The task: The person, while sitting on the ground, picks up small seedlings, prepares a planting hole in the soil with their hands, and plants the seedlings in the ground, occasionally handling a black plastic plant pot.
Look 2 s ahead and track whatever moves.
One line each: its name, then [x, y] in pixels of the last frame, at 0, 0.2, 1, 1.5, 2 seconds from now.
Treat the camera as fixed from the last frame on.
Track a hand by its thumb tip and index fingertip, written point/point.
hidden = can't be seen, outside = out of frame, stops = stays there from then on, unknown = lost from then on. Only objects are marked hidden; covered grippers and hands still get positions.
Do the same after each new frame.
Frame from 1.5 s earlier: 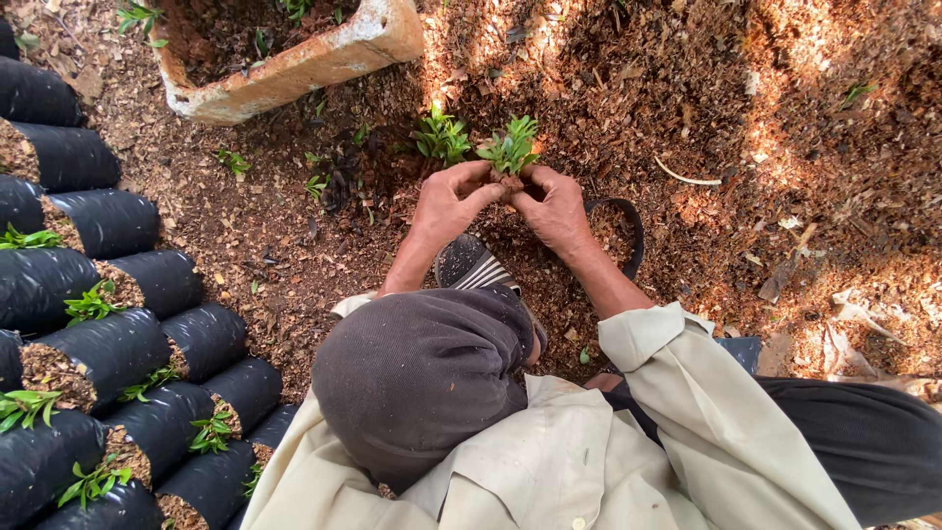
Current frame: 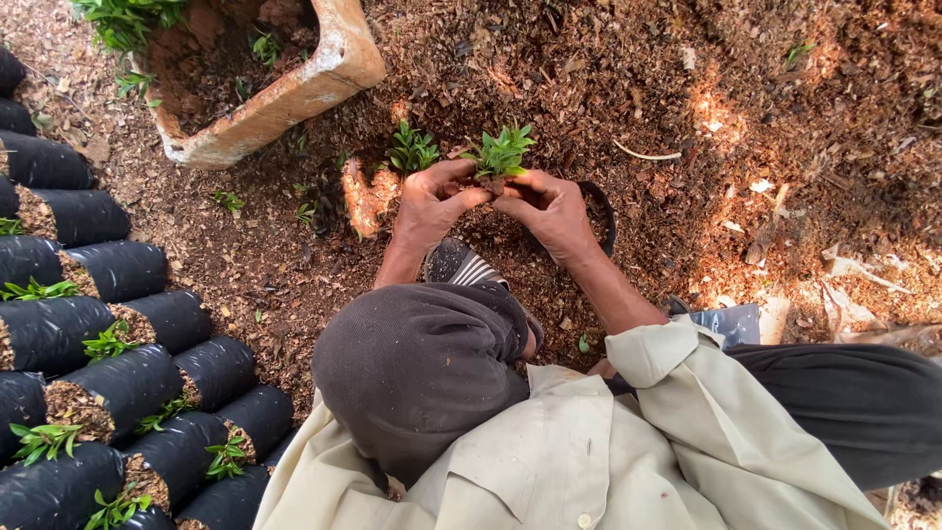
small green seedling: [500, 155] [515, 158] [513, 167] [500, 174] [484, 99]
left hand: [482, 196]/[478, 167] [493, 194]/[487, 165] [516, 210]/[515, 187] [516, 206]/[509, 175] [494, 136]/[501, 116]
right hand: [500, 200]/[497, 180] [508, 196]/[507, 179] [531, 197]/[530, 184] [592, 184]/[579, 157] [605, 245]/[634, 185]

